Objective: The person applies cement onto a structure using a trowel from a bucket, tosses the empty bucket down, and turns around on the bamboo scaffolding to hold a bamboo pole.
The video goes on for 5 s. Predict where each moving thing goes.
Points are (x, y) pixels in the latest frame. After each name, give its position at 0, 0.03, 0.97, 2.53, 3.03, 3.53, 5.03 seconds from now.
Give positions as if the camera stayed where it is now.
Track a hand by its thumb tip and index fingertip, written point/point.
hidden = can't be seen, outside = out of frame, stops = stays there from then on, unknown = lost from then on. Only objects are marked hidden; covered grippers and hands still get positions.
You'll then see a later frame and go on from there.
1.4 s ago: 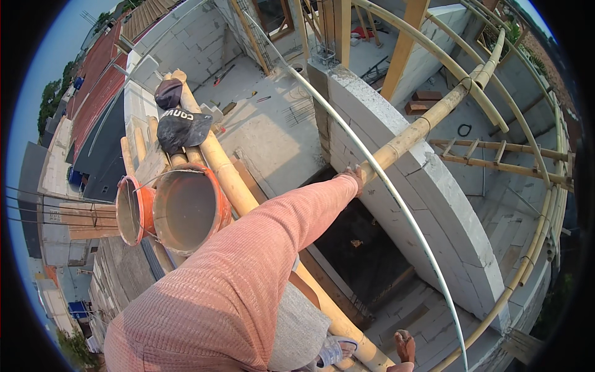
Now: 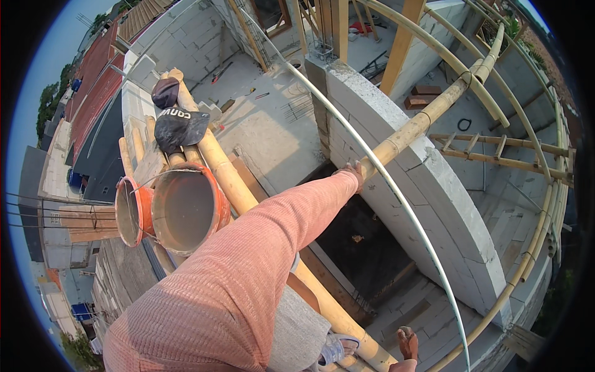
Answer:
left hand: (395, 201)/(392, 171) (374, 194)/(371, 165) (395, 192)/(388, 162) (387, 199)/(377, 168) (363, 204)/(367, 183) (375, 201)/(375, 183) (365, 210)/(376, 168)
right hand: (415, 358)/(415, 356) (407, 340)/(408, 339) (415, 350)/(417, 350) unknown

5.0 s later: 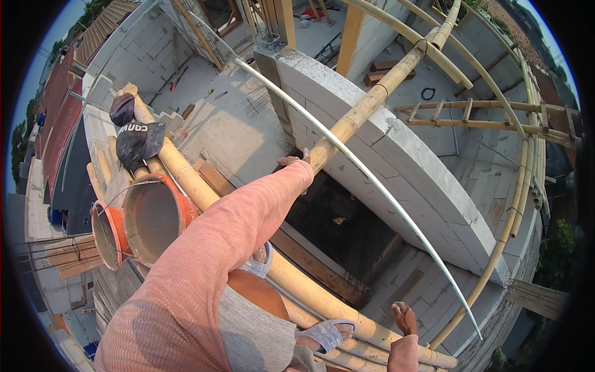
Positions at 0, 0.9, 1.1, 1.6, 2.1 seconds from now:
left hand: (304, 190)/(304, 148) (305, 193)/(307, 148) (304, 194)/(311, 152) (291, 187)/(302, 165) (299, 189)/(296, 181)

